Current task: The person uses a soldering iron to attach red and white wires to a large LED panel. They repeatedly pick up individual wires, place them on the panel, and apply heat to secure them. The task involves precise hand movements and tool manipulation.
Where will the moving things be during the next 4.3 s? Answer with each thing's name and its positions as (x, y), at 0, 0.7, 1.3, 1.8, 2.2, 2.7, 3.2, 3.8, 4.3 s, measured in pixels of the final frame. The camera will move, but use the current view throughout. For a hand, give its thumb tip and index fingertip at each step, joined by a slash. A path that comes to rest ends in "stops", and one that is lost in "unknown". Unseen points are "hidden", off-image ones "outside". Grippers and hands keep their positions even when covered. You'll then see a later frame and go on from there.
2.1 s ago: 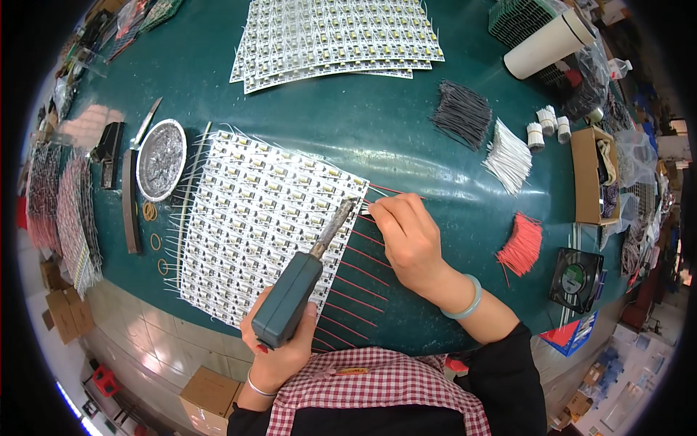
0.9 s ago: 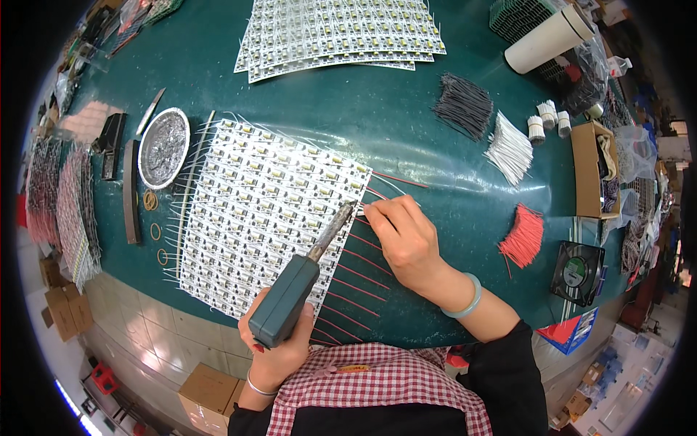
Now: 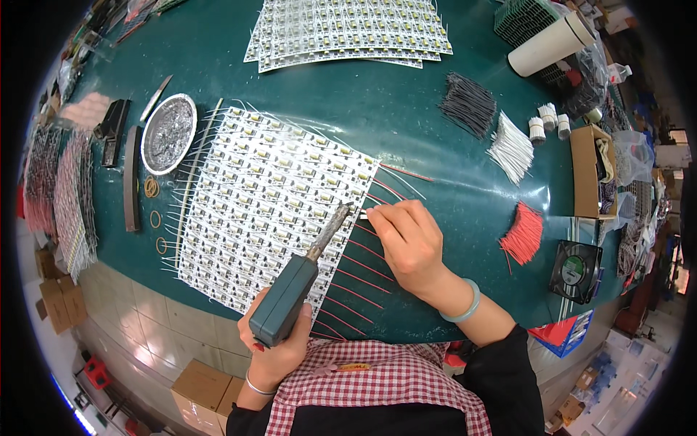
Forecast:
dark green soldering gun: (293, 286) (310, 270) (118, 221) (294, 267) (307, 268) (110, 323) (169, 253) (286, 283) (292, 283)
small bunch of white wires: (365, 215) (365, 202) (365, 202) (364, 201) (364, 201) (365, 201) (367, 200) (362, 215) (361, 215)
left hand: (303, 309)/(296, 298) (315, 292)/(310, 285) (137, 237)/(127, 230) (309, 292)/(299, 283) (315, 289)/(306, 283) (146, 299)/(118, 290) (210, 275)/(182, 245) (305, 308)/(292, 295) (306, 308)/(297, 293)

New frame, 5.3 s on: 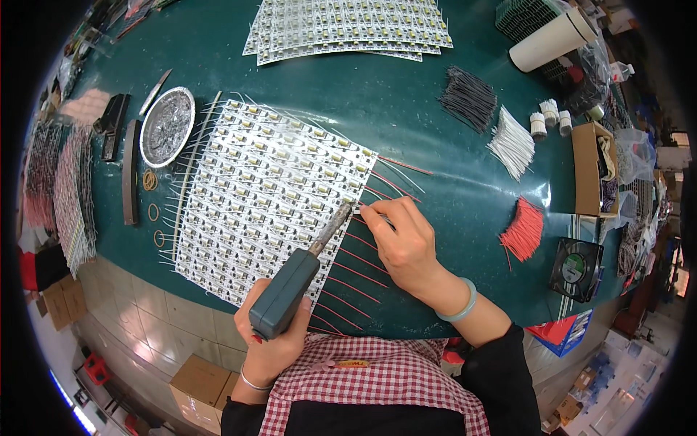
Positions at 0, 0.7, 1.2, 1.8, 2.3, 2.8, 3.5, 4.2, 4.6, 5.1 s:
dark green soldering gun: (294, 279) (282, 291) (291, 293) (282, 300) (294, 293) (250, 290) (272, 303) (289, 304) (275, 308) (275, 316)
small bunch of white wires: (358, 209) (359, 218) (354, 223) (354, 224) (353, 222) (350, 228) (346, 237) (347, 236) (345, 236) (343, 249)
left hand: (302, 301)/(296, 293) (296, 313)/(286, 297) (299, 316)/(294, 305) (294, 319)/(288, 308) (300, 314)/(295, 304) (281, 323)/(257, 287) (292, 330)/(278, 309) (298, 326)/(290, 316) (292, 329)/(280, 314) (289, 336)/(279, 322)

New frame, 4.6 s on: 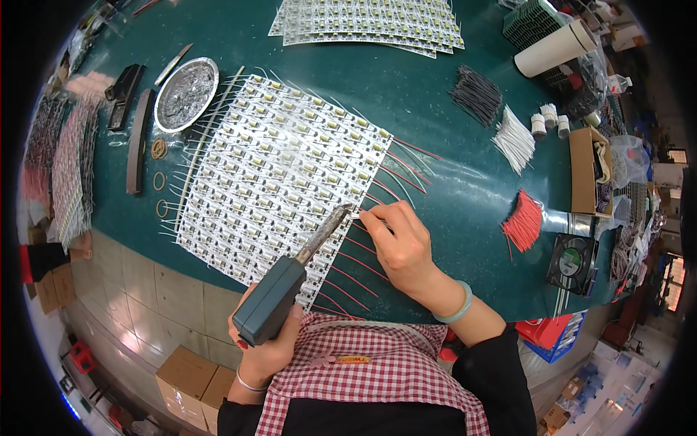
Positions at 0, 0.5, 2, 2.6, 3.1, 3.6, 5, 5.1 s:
dark green soldering gun: (280, 286) (279, 294) (273, 303) (283, 305) (273, 309) (283, 304) (273, 315) (276, 315)
small bunch of white wires: (356, 215) (353, 227) (346, 240) (345, 239) (346, 240) (345, 240) (340, 252) (339, 252)
left hand: (296, 308)/(285, 291) (292, 316)/(283, 300) (287, 325)/(279, 309) (290, 327)/(284, 313) (285, 329)/(279, 317) (290, 326)/(284, 313) (289, 338)/(280, 326) (289, 338)/(281, 326)
right hand: (373, 232)/(368, 215) (369, 241)/(364, 230) (363, 254)/(356, 244) (362, 256)/(356, 244) (363, 256)/(356, 243) (362, 255)/(355, 243) (355, 267)/(348, 256) (355, 267)/(349, 256)

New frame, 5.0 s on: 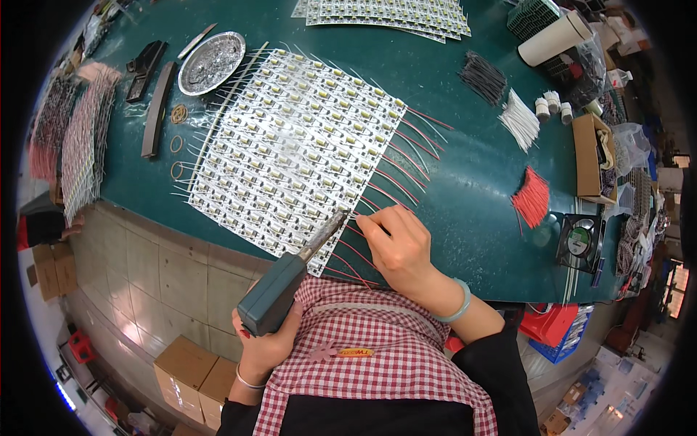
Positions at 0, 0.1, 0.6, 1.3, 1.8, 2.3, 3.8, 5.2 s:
dark green soldering gun: (282, 281) (285, 281) (275, 287) (277, 296) (284, 295) (276, 299) (266, 310) (253, 281)
small bunch of white wires: (354, 216) (354, 216) (353, 216) (347, 228) (347, 228) (348, 228) (341, 239) hidden
left hand: (297, 307)/(289, 294) (298, 307)/(290, 293) (293, 308)/(286, 297) (292, 316)/(283, 301) (293, 319)/(287, 308) (291, 319)/(283, 306) (286, 327)/(273, 310) (270, 299)/(255, 282)
right hand: (369, 233)/(363, 220) (368, 233)/(363, 219) (369, 232)/(364, 219) (362, 245)/(357, 235) (363, 246)/(356, 234) (362, 244)/(356, 233) (355, 253)/(351, 244) (507, 126)/(506, 118)

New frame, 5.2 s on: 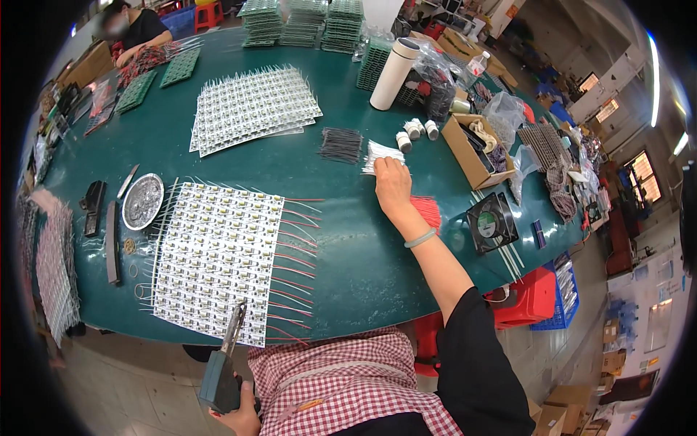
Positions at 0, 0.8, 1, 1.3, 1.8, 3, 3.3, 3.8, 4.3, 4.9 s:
dark green soldering gun: (222, 371) (233, 384) (229, 388) (235, 391) (251, 389) (251, 388) (249, 392) (246, 399) stops
small bunch of white wires: hidden (334, 217) (307, 251) (270, 327) (271, 326) (272, 327) (272, 327) (271, 337) stops
left hand: (240, 382)/(225, 371) (255, 397)/(243, 389) (254, 399)/(240, 391) (260, 404)/(245, 395) (264, 404)/(254, 397) (262, 403)/(254, 397) (264, 407)/(255, 400) (263, 411)/(253, 403) (264, 413)/(255, 406) (264, 414)/(255, 409)
right hand: (380, 171)/(376, 166) (359, 224)/(348, 217) (329, 251)/(313, 249) (292, 331)/(276, 325) (292, 333)/(276, 325) (291, 333)/(278, 326) (291, 333)/(278, 326) (289, 340)/(277, 335) stops

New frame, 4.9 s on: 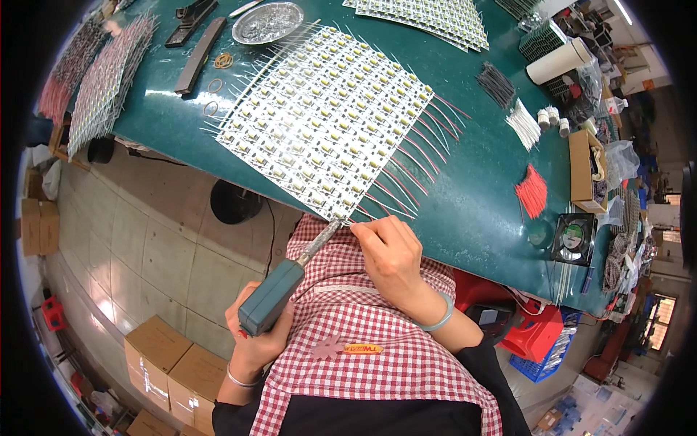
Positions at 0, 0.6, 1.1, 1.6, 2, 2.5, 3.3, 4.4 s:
dark green soldering gun: (281, 284) (275, 286) (276, 281) (251, 250) (262, 218) (281, 191) (269, 179) (196, 85)
small bunch of black wires: hidden hidden hidden hidden hidden (490, 85) (492, 84) (459, 93)
left hand: (285, 307)/(280, 298) (287, 306)/(281, 296) (287, 303)/(280, 289) (275, 274)/(260, 253) (289, 244)/(272, 224) (313, 213)/(293, 192) (302, 201)/(283, 183) (249, 117)/(215, 82)
right hand: (365, 238)/(357, 227) (364, 238)/(357, 226) (364, 235)/(358, 226) (494, 174)/(494, 172) (495, 106)/(500, 90) (491, 88)/(494, 84) (495, 88)/(497, 85) (469, 119)/(465, 115)

